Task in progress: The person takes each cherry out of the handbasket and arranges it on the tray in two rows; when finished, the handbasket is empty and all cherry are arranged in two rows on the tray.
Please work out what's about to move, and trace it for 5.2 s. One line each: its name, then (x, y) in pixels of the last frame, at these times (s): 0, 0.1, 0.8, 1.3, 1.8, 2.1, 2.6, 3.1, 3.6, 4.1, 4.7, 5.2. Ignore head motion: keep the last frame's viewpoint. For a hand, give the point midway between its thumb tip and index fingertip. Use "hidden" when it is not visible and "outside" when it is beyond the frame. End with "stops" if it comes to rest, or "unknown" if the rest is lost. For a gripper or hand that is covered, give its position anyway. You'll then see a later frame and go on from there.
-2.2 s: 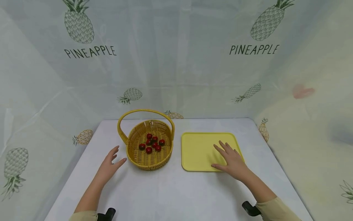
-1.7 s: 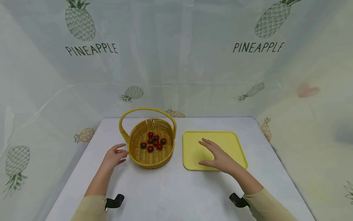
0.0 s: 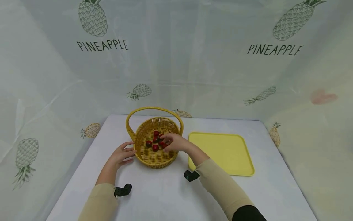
red cherry: (156, 148) (156, 148) (156, 148) (154, 148) (154, 148) (154, 149) (158, 147) (169, 149) (189, 148) (199, 144) (197, 141) (195, 139)
right hand: (160, 146) (160, 147) (154, 149) (154, 150) (153, 150) (153, 150) (156, 150) (168, 153) (189, 151) (200, 147) (198, 143) (197, 141)

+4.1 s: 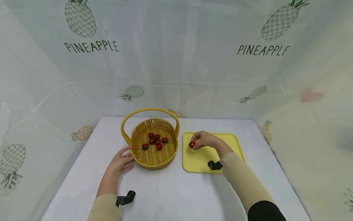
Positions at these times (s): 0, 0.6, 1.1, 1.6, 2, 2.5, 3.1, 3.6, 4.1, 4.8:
right hand: (193, 147) (192, 143) (190, 141) (189, 141) (190, 141) (189, 141) (172, 146) (161, 148) (158, 149) (157, 151)

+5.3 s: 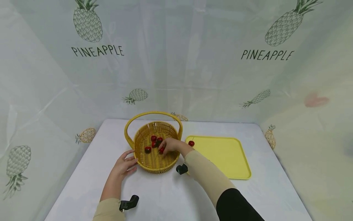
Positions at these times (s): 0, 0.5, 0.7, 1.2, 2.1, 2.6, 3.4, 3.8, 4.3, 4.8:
red cherry: (162, 150) (164, 149) (166, 149) (175, 148) (195, 149) (201, 150) (201, 146) stops
right hand: (160, 154) (163, 153) (166, 153) (175, 152) (196, 153) (201, 152) (201, 146) stops

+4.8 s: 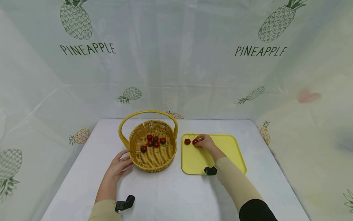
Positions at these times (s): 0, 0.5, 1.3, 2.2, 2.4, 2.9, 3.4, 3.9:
right hand: (197, 144) (197, 144) (197, 139) (167, 148) (160, 151) (150, 153) (144, 152) (141, 153)

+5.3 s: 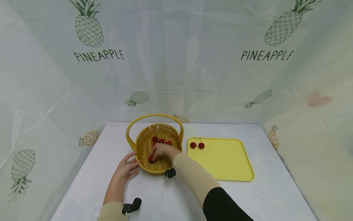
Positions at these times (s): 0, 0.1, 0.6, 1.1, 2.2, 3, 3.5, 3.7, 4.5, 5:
red cherry: (151, 159) (151, 159) (152, 160) (155, 159) (174, 156) (194, 152) (205, 149) (208, 149) (211, 146) (211, 146)
right hand: (150, 161) (150, 161) (151, 163) (154, 161) (173, 157) (194, 153) (206, 151) (209, 151) (211, 148) (212, 147)

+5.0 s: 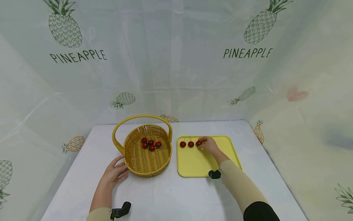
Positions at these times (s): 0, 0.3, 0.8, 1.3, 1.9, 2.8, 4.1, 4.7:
right hand: (200, 145) (200, 145) (199, 144) (201, 142) (185, 143) (160, 151) (150, 151) (148, 154)

